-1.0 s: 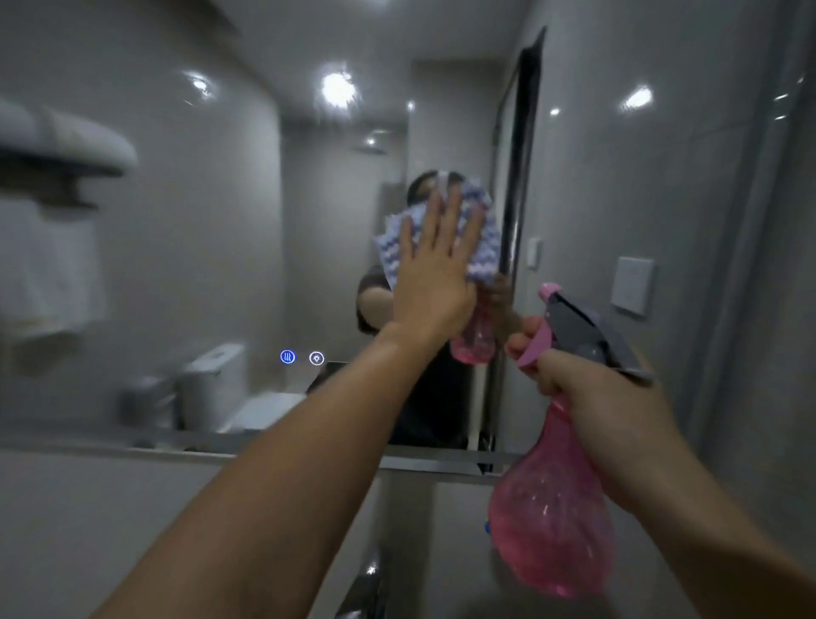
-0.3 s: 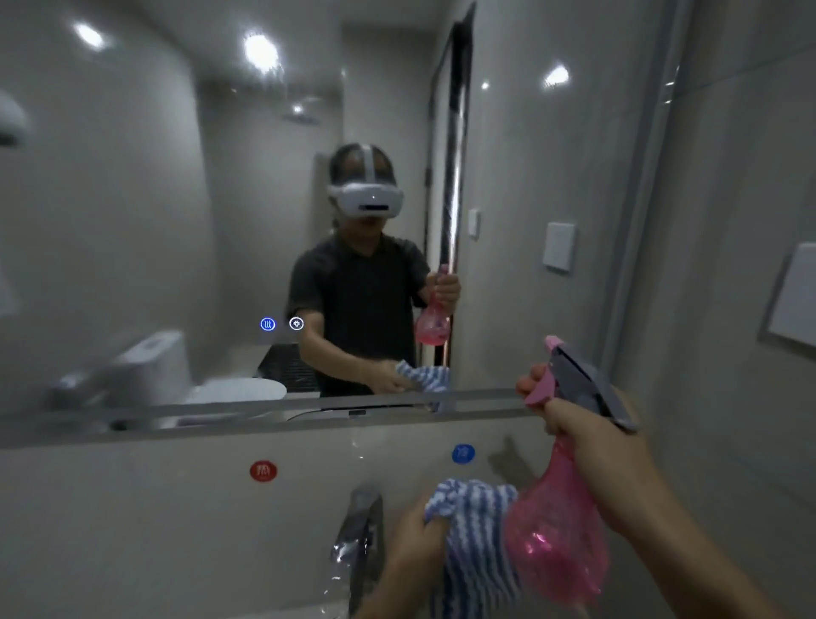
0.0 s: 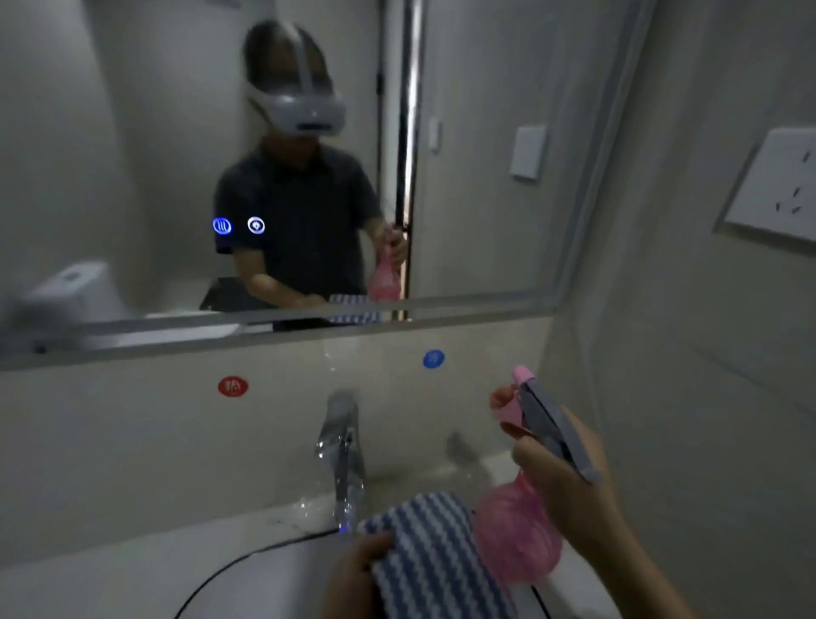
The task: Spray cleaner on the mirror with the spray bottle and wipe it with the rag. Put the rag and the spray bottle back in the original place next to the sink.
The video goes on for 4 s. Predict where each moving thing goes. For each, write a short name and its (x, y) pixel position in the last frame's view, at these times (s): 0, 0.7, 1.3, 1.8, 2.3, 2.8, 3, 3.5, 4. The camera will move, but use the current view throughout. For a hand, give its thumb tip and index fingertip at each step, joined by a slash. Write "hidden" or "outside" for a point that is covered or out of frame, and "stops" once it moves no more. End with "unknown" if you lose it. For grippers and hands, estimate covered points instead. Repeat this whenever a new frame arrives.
blue and white striped rag: (433, 562) outside (578, 591) (585, 539) (532, 443) (536, 456) stops
pink spray bottle: (525, 498) outside outside outside outside outside outside (517, 467) (511, 469)
left hand: (393, 519)/(418, 508) (450, 595)/(481, 598) (519, 580)/(541, 575) (538, 525)/(551, 524) (499, 437)/(490, 445) (577, 614)/(574, 607) outside (528, 444)/(523, 451) (515, 476)/(526, 463)
right hand: (513, 451)/(519, 433) (620, 553)/(615, 549) outside (562, 543)/(544, 537) (531, 443)/(535, 447) (654, 597)/(633, 610) outside (540, 442)/(532, 447) (548, 449)/(519, 450)

